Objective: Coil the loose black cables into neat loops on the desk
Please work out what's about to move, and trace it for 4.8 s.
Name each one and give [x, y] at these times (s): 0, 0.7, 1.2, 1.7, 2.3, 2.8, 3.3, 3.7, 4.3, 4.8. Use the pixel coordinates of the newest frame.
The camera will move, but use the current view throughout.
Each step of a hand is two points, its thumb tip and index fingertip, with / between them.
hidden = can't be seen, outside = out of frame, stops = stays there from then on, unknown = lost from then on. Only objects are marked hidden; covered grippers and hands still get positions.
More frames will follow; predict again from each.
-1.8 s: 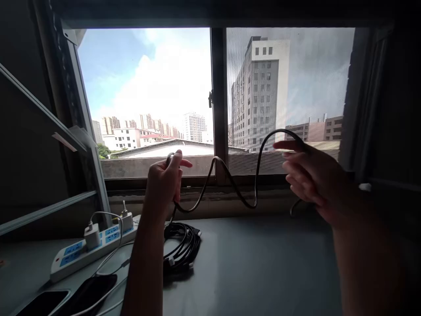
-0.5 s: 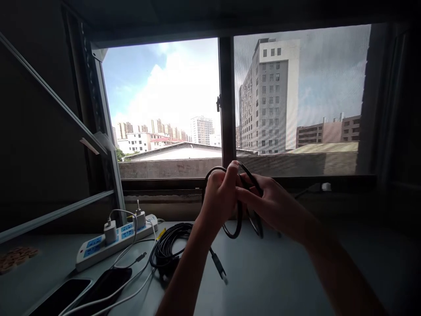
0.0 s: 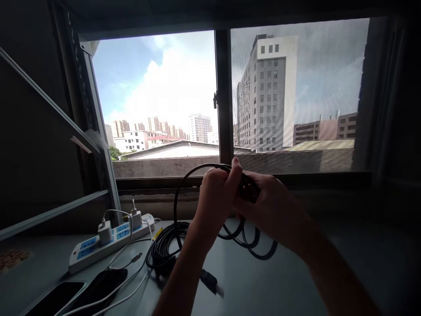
black HDMI cable: [236, 211] [237, 213] [260, 192] [255, 204] [254, 208] [258, 181] [256, 170] [258, 161] [247, 170] [231, 171]
left hand: [241, 160]/[235, 201] [238, 165]/[236, 199] [245, 164]/[225, 157] [232, 171]/[234, 182] [232, 166]/[229, 186] [256, 188]/[261, 223] [242, 181]/[254, 189] [235, 165]/[241, 174] [222, 154]/[224, 167] [209, 154]/[210, 165]
right hand: [234, 199]/[240, 203] [230, 184]/[236, 193] [262, 169]/[261, 165] [251, 173]/[246, 166] [245, 175]/[235, 172] [259, 164]/[249, 157] [260, 162]/[252, 157] [265, 157]/[258, 149] [262, 161]/[262, 150] [245, 169]/[248, 152]

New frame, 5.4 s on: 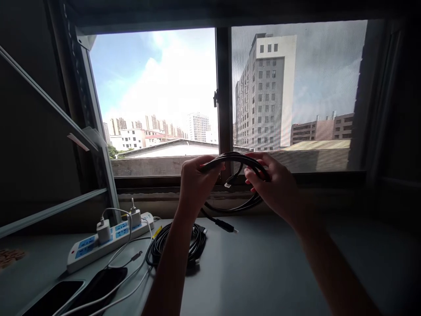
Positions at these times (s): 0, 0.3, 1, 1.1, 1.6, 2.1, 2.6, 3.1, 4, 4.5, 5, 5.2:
black HDMI cable: [234, 183] [235, 187] [231, 188] [228, 189] [224, 195] [230, 196] [243, 199] [281, 204] [269, 194] [267, 195] [269, 197] [277, 198]
left hand: [225, 162]/[225, 171] [235, 168]/[234, 176] [230, 167]/[229, 178] [227, 167]/[226, 178] [222, 166]/[220, 175] [226, 165]/[222, 174] [232, 168]/[227, 179] [256, 173]/[241, 188] [250, 172]/[226, 184] [250, 172]/[225, 185] [251, 173]/[230, 184] [256, 176]/[236, 187]
right hand: [248, 172]/[245, 158] [247, 175]/[243, 168] [241, 174]/[238, 179] [239, 175]/[235, 181] [235, 178]/[232, 188] [239, 177]/[234, 188] [240, 175]/[236, 188] [273, 160]/[270, 176] [266, 160]/[256, 153] [267, 159]/[257, 152] [267, 159]/[259, 157] [269, 161]/[263, 161]

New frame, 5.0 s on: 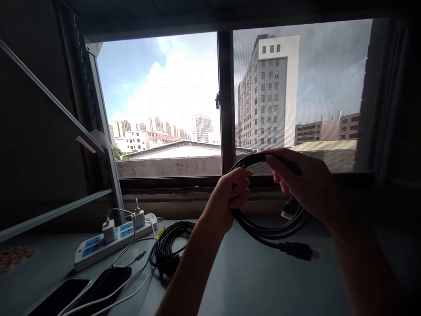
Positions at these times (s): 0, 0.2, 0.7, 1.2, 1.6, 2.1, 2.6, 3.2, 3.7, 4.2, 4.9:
black HDMI cable: [271, 198] [279, 200] [278, 198] [281, 200] [281, 199] [282, 200] [287, 201] [285, 199] [286, 200] [305, 206] [291, 200]
left hand: [253, 174]/[232, 186] [258, 177]/[238, 188] [256, 178]/[233, 188] [260, 178]/[236, 189] [259, 178]/[236, 189] [260, 179]/[237, 190] [264, 184]/[242, 194] [262, 179]/[238, 191] [262, 179]/[238, 191] [274, 188]/[254, 199] [267, 183]/[246, 195]
right hand: [268, 161]/[260, 158] [271, 163]/[265, 162] [272, 160]/[265, 158] [273, 161]/[268, 161] [271, 162]/[266, 161] [272, 163]/[268, 163] [279, 164]/[269, 160] [278, 162]/[269, 158] [280, 162]/[269, 160] [286, 167]/[278, 162] [281, 164]/[273, 160]

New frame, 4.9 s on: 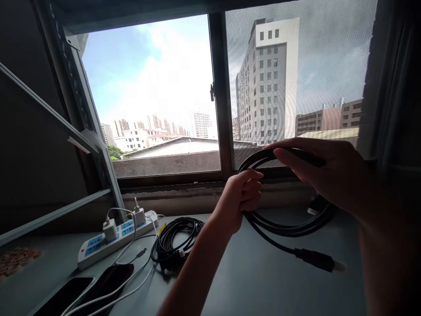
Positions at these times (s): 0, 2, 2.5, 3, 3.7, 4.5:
black HDMI cable: [287, 193] [293, 192] [295, 192] [304, 194] [357, 217] [274, 199]
left hand: [263, 176]/[241, 189] [261, 177]/[235, 187] [264, 178]/[235, 189] [270, 179]/[241, 189] [299, 196]/[275, 210] [253, 176]/[224, 189]

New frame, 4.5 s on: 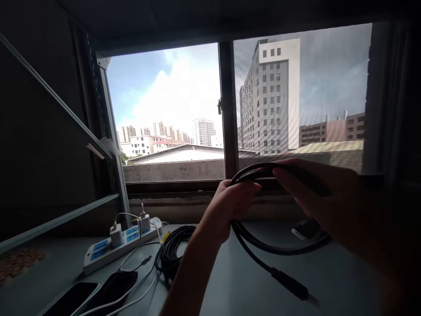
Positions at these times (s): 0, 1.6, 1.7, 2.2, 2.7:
black HDMI cable: [282, 209] [323, 226] [295, 207] [264, 198] [256, 209]
left hand: [262, 187]/[235, 197] [288, 192]/[260, 202] [266, 186]/[240, 197] [257, 184]/[231, 193] [250, 183]/[216, 207]
right hand: [275, 175]/[265, 173] [307, 200]/[293, 168] [290, 184]/[278, 163] [269, 170]/[270, 180] [260, 173]/[261, 188]

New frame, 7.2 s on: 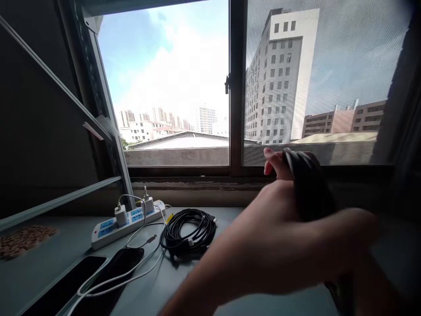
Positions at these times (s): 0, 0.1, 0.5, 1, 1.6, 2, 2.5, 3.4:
black HDMI cable: [312, 197] [292, 201] [284, 187] [279, 190] [279, 191] [283, 192] [298, 201] [278, 193]
left hand: [351, 234]/[357, 248] [310, 188]/[324, 208] [285, 156]/[252, 184] [270, 136]/[231, 179] [268, 142]/[235, 182] [273, 144]/[245, 184] [281, 144]/[246, 184] [274, 147]/[246, 183]

